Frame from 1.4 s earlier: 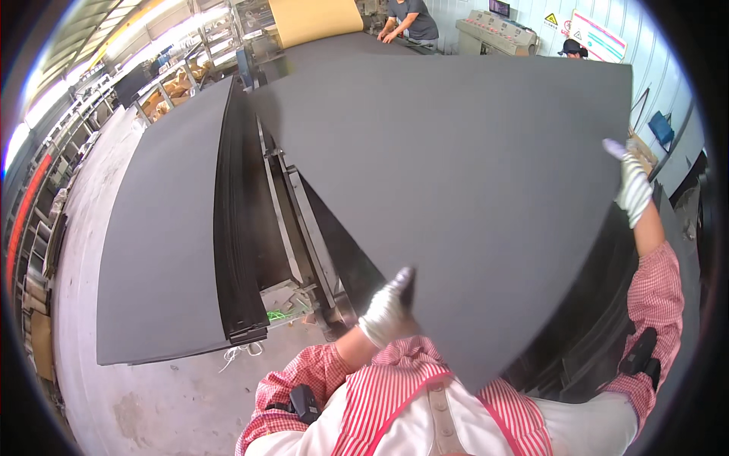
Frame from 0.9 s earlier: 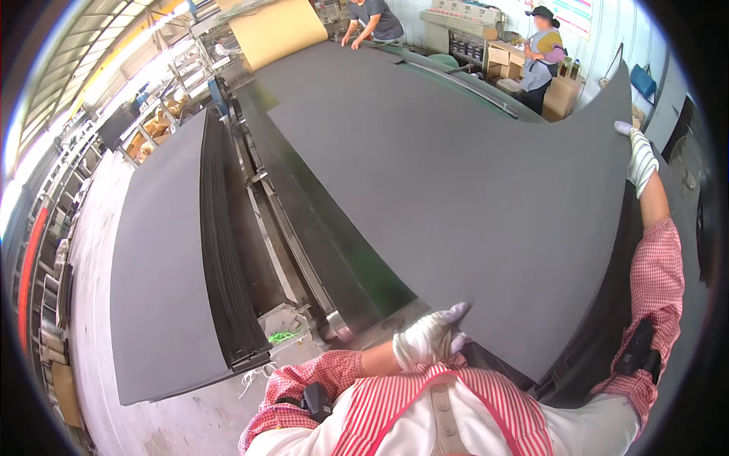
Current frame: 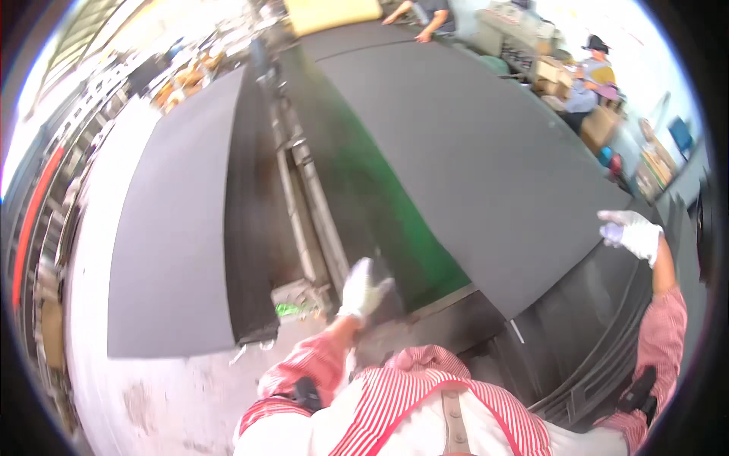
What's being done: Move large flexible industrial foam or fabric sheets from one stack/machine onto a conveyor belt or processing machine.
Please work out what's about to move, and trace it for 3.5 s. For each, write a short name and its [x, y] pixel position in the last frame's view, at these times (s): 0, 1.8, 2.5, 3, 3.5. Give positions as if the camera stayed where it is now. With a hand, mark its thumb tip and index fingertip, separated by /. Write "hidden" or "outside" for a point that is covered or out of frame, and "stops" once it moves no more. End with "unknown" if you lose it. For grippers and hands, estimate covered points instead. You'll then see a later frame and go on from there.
dark gray foam sheet: [177, 217] [247, 214] [372, 209] [479, 203] [518, 216]
left hand: [389, 282]/[366, 260] [183, 324]/[179, 330] [276, 329]/[265, 329] [428, 321]/[436, 326] [480, 360]/[488, 358]
right hand: [606, 233]/[600, 216] [407, 179]/[411, 186] [592, 168]/[595, 166] [632, 183]/[629, 180] [657, 178]/[650, 180]

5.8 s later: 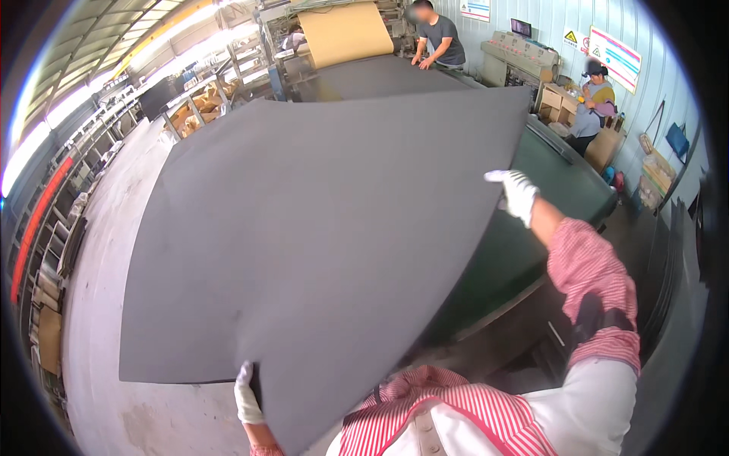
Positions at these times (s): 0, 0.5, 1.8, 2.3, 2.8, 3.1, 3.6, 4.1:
dark gray foam sheet: [347, 222] [481, 203] [398, 70] stops
dark gray foam sheet: [165, 308] [165, 308] [165, 308] [218, 250] [217, 249] [265, 231] [357, 219] [493, 196]
left hand: [243, 368]/[254, 360] [436, 306]/[447, 304] [396, 312]/[369, 290] [291, 360]/[279, 342] [327, 298]/[323, 295] [244, 310]/[247, 301] [246, 364]/[260, 366] [412, 272]/[417, 273]
right hand: [487, 175]/[485, 178] [623, 182]/[619, 182] [625, 202]/[616, 189] [340, 305]/[330, 310] [289, 350]/[284, 342] [398, 228]/[400, 222] [505, 152]/[503, 152] [596, 184]/[589, 181]

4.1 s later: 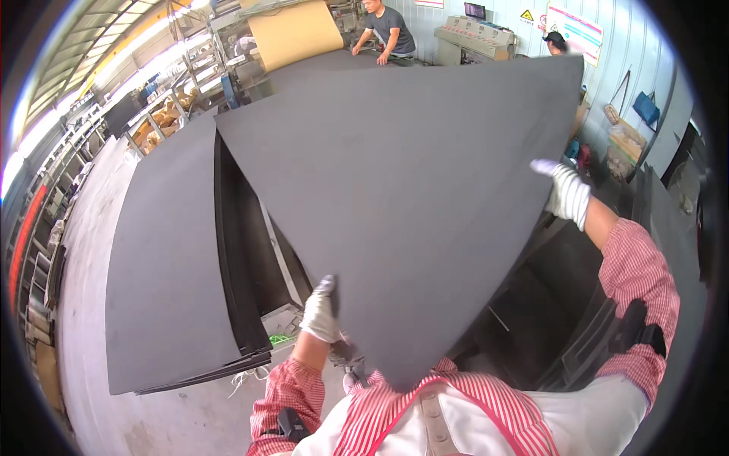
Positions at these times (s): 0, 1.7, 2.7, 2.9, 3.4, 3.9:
dark gray foam sheet: [404, 188] [302, 69] stops
dark gray foam sheet: [165, 256] [165, 256] [179, 248] [198, 239] [321, 183] [497, 186]
left hand: [332, 275]/[343, 274] [257, 340]/[232, 326] [171, 373]/[163, 377] [195, 384]/[200, 390] [239, 300]/[245, 298] [385, 253]/[397, 249]
right hand: [534, 160]/[529, 157] [488, 209]/[467, 183] [325, 229]/[326, 228] [330, 220]/[336, 219] [471, 110]/[480, 110] [640, 143]/[626, 140]

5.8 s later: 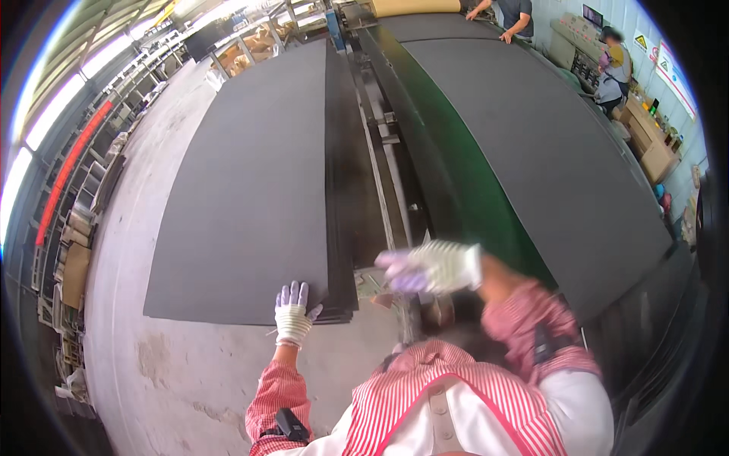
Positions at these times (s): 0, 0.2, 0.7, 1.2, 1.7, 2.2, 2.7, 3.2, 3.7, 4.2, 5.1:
dark gray foam sheet: [251, 182] [251, 172] [272, 181] [394, 175] [555, 175] [624, 220] [617, 210] [607, 179] [589, 167] [475, 82] [475, 82]
dark gray foam sheet: hidden hidden hidden [321, 159] [321, 159] [321, 159] [321, 159] [321, 159] [321, 159] [321, 159] [252, 203]
left hand: [317, 303]/[303, 282] [286, 289]/[276, 276] [401, 215]/[397, 210] [252, 323]/[245, 328] [381, 267]/[388, 261] [569, 267]/[574, 273] [562, 245]/[567, 247] [561, 226]/[563, 229] [548, 237]/[547, 242] [357, 288]/[323, 270] [350, 260]/[356, 228]
right hand: [411, 270]/[389, 263] [367, 313]/[356, 316] [364, 276]/[367, 254] [571, 158]/[596, 129] unknown

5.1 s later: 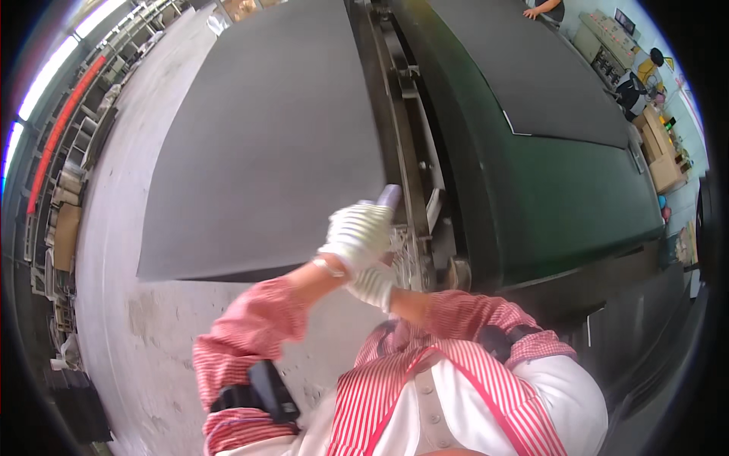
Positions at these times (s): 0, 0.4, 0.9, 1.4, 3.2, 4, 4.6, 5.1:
dark gray foam sheet: [268, 142] [383, 126] [490, 141] [599, 190] [527, 12] stops
dark gray foam sheet: hidden hidden [232, 162] [232, 162] [282, 134] [356, 128] [516, 153] [620, 203]
left hand: [374, 215]/[382, 180] [245, 254]/[221, 254] [340, 269]/[353, 259] [548, 257]/[555, 263] [340, 248]/[332, 237] [239, 262]/[221, 256] [389, 240]/[400, 237] [556, 249]/[554, 253]
right hand: [375, 251]/[353, 246] [518, 172]/[510, 171] [642, 159]/[636, 155] [691, 242]/[686, 232] [366, 273]/[356, 263] [504, 166]/[494, 163] [654, 166]/[647, 164] unknown

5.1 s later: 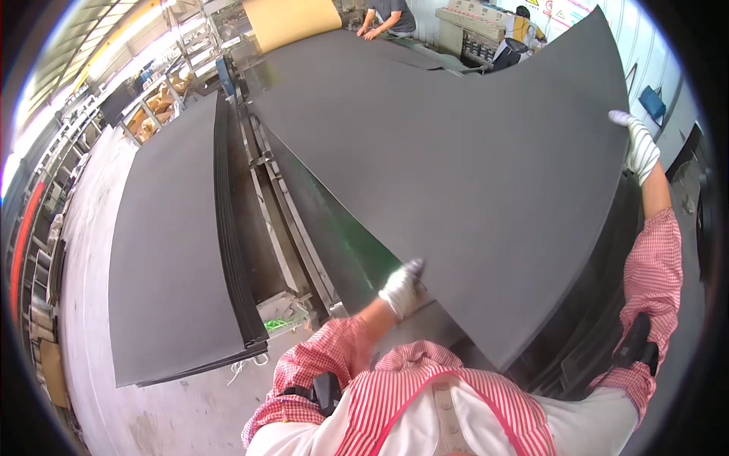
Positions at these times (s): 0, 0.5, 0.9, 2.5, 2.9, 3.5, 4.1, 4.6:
dark gray foam sheet: [467, 177] [492, 182] [460, 149] [329, 50] stops
dark gray foam sheet: [169, 239] [169, 239] [169, 239] [218, 207] [315, 186] [506, 173] [519, 165] [470, 148]
left hand: [419, 262]/[420, 267] [477, 275]/[481, 282] [438, 237]/[444, 244] [203, 333]/[212, 339] [263, 269]/[271, 264] [427, 234]/[430, 243] [496, 281]/[498, 289] [431, 231]/[433, 232]
right hand: [614, 110]/[603, 110] [655, 127]/[645, 130] [627, 138]/[623, 144] [358, 169]/[358, 163] [516, 64]/[506, 68] [653, 120]/[642, 110] [657, 160]/[644, 155] [631, 148]/[622, 159]

